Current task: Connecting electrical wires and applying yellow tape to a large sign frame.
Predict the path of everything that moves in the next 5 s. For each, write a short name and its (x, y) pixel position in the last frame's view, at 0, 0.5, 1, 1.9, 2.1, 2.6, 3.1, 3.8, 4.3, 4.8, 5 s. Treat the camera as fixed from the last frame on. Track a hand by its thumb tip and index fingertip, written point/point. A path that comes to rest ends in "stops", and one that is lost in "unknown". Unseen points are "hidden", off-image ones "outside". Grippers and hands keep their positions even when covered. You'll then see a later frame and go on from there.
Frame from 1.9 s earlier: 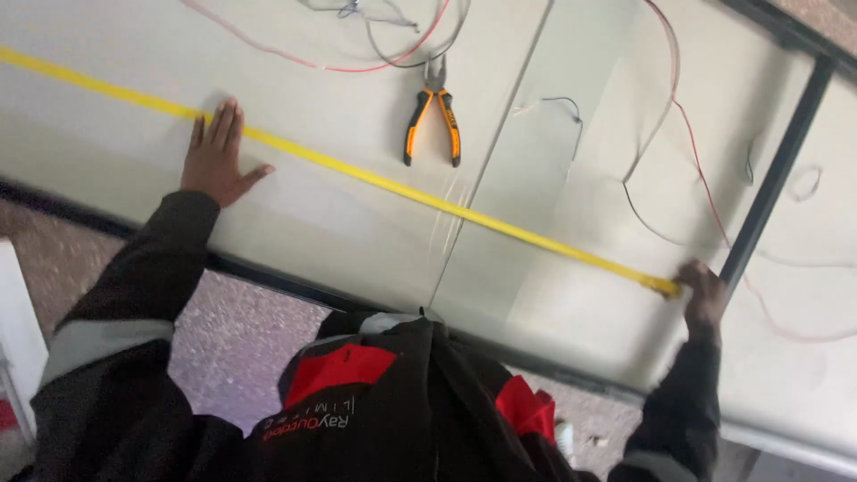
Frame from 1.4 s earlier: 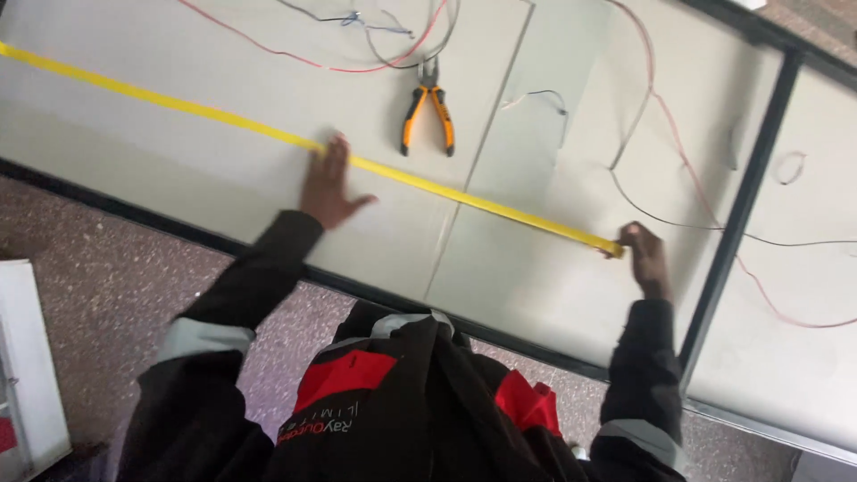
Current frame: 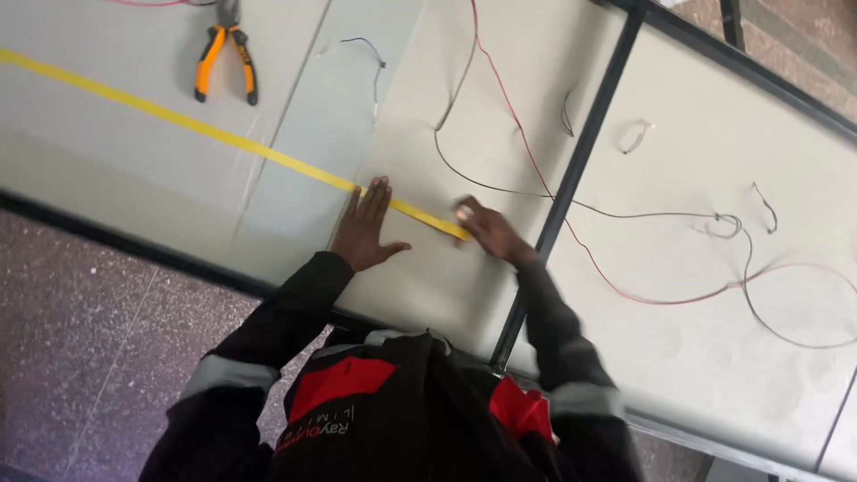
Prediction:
yellow tape roll: (457, 233) (622, 318) (599, 277) (568, 275) (568, 284) (703, 341) (785, 384) (789, 395) (800, 403) (703, 351) (708, 346)
left hand: (412, 251)/(390, 189) (416, 249)/(393, 189) (500, 274)/(492, 227) (521, 282)/(522, 249) (516, 280)/(519, 246) (506, 272)/(511, 240) (532, 253)/(505, 223) (531, 282)/(550, 251) (531, 282)/(536, 251) (539, 291)/(555, 265) (569, 307)/(594, 283)
right hand: (458, 214)/(454, 207) (681, 288)/(643, 291) (614, 251)/(592, 240) (565, 259)/(559, 257) (567, 272)/(560, 264) (730, 318)/(697, 316) (832, 371)/(784, 380) (830, 383)/(777, 373) outside/(786, 377) (727, 333)/(699, 334) (730, 333)/(707, 336)

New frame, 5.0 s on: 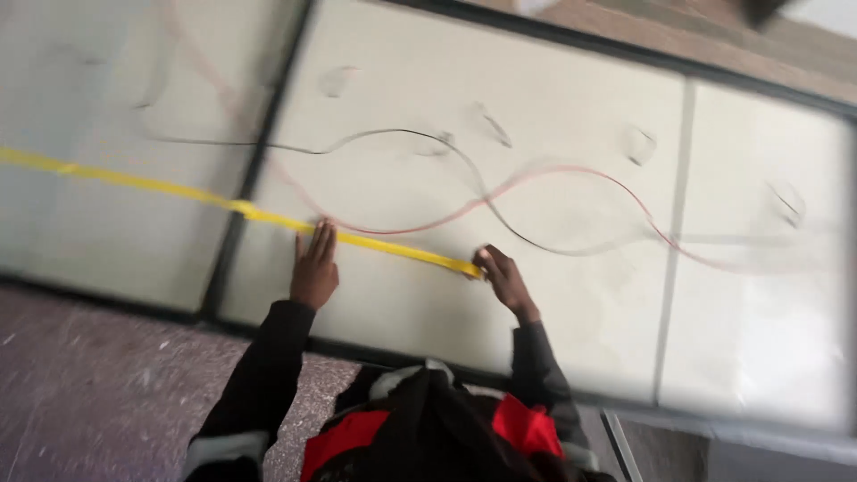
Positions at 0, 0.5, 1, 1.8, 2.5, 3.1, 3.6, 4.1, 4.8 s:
yellow tape roll: (467, 269) (457, 256) (500, 265) (829, 356) (785, 329) (775, 332) (766, 324) (825, 346) (842, 335)
left hand: (333, 258)/(335, 223) (390, 264)/(359, 224) (388, 260)/(364, 225) unknown
right hand: (479, 249)/(471, 261) (463, 243)/(461, 246) (509, 242)/(495, 249) outside/(851, 354) (807, 305)/(790, 318) (784, 313)/(777, 323) (798, 300)/(760, 308) (832, 329)/(829, 332) outside/(854, 319)

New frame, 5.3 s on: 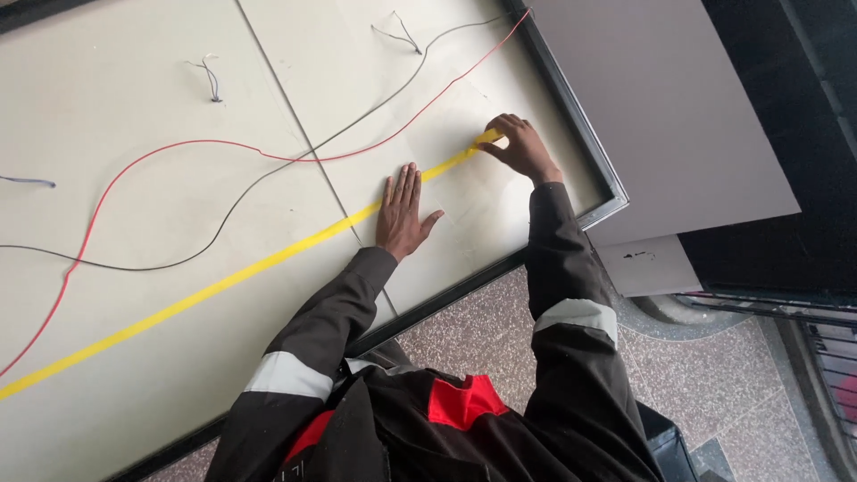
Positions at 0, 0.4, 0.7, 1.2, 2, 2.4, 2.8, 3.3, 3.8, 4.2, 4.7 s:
yellow tape roll: (489, 138) (461, 148) (450, 151) (430, 154) (464, 141) (483, 136) (496, 118) (507, 121) (502, 122) (506, 122) (511, 121)
left hand: (445, 211)/(419, 171) (443, 212)/(420, 174) (438, 207)/(412, 169) (490, 247)/(476, 198) (504, 219)/(473, 173) (492, 214)/(467, 167) (440, 217)/(436, 205) (451, 206)/(433, 169) (496, 191)/(479, 152) (505, 186)/(488, 144) (508, 190)/(490, 142)
right hand: (479, 144)/(485, 127) (450, 158)/(453, 142) (439, 167)/(448, 145) (418, 171)/(428, 151) (447, 163)/(461, 146) (462, 161)/(473, 142) (476, 144)/(485, 128) (500, 131)/(505, 126) (507, 132)/(498, 105) (496, 133)/(501, 108) (508, 119)/(511, 112)

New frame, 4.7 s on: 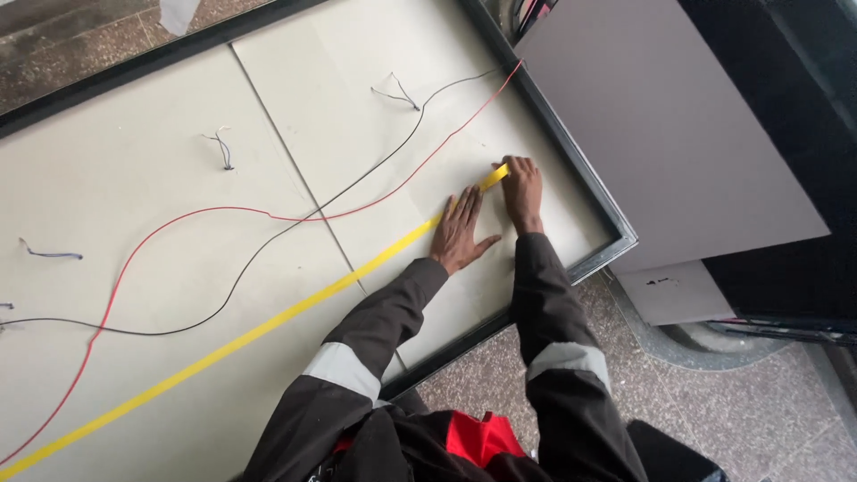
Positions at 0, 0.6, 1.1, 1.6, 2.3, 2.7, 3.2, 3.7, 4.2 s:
yellow tape roll: (497, 174) (533, 159) (535, 174) (534, 188) (534, 188) hidden hidden hidden hidden
left hand: (503, 236)/(482, 190) (507, 240)/(485, 195) (532, 233)/(509, 187) (531, 238)/(507, 189) (381, 302)/(346, 260) (195, 388)/(158, 365) (81, 447)/(54, 438) outside outside
right hand: (500, 166)/(502, 159) (533, 160)/(539, 151) (531, 165)/(540, 166) (539, 177)/(549, 171) (410, 225)/(451, 210) (150, 401)/(196, 340) outside/(35, 470) outside outside

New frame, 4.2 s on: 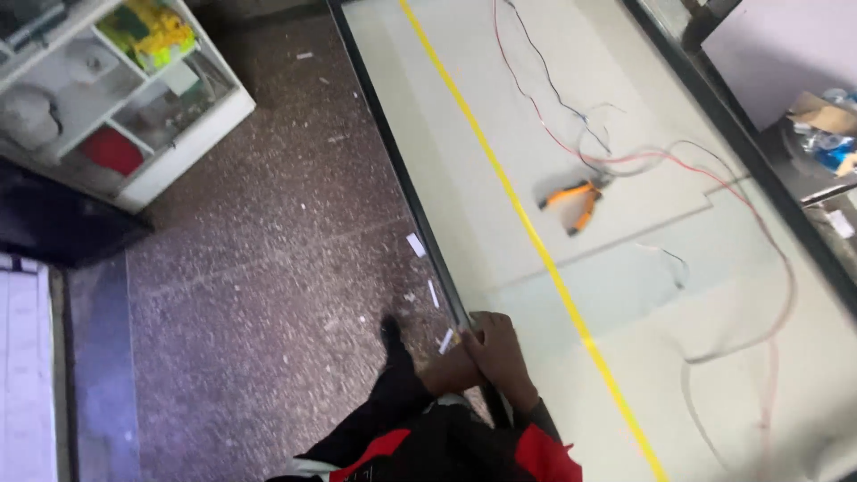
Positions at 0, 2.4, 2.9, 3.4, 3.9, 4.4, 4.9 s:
long red wire: (556, 141) (542, 138) (544, 157) (579, 139) (569, 139) (595, 119) (600, 104)
left hand: (484, 345)/(487, 325) (549, 137)/(548, 143) (543, 152)/(545, 151) (579, 145)/(581, 142) (568, 150)/(566, 150) (607, 121)/(606, 124) (602, 113)/(607, 118)
right hand: (458, 323)/(472, 319) (520, 48)/(457, 74) (556, 185)/(555, 189) (563, 153)/(589, 149) (569, 216)/(600, 228) (557, 133)/(565, 139) outside

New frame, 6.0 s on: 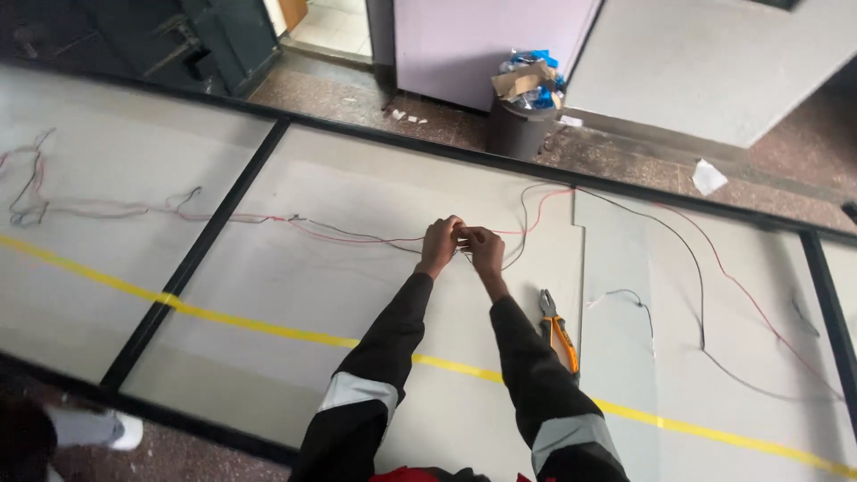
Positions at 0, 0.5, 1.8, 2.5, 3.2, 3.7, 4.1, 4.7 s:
long red wire: (462, 232) (465, 226) (469, 246) (464, 242) (456, 235) (456, 243) (452, 241) (449, 243)
left hand: (464, 223)/(464, 225) (464, 225)/(462, 226) (467, 239)/(470, 241) (460, 241)/(459, 241) (450, 231)/(452, 232) (454, 239)/(454, 241) stops
right hand: (466, 228)/(463, 228) (463, 224)/(468, 224) (471, 241)/(478, 245) (468, 236)/(470, 238) (460, 242)/(463, 243) (463, 236)/(462, 240) (458, 242)/(463, 240) (457, 238)/(456, 239)

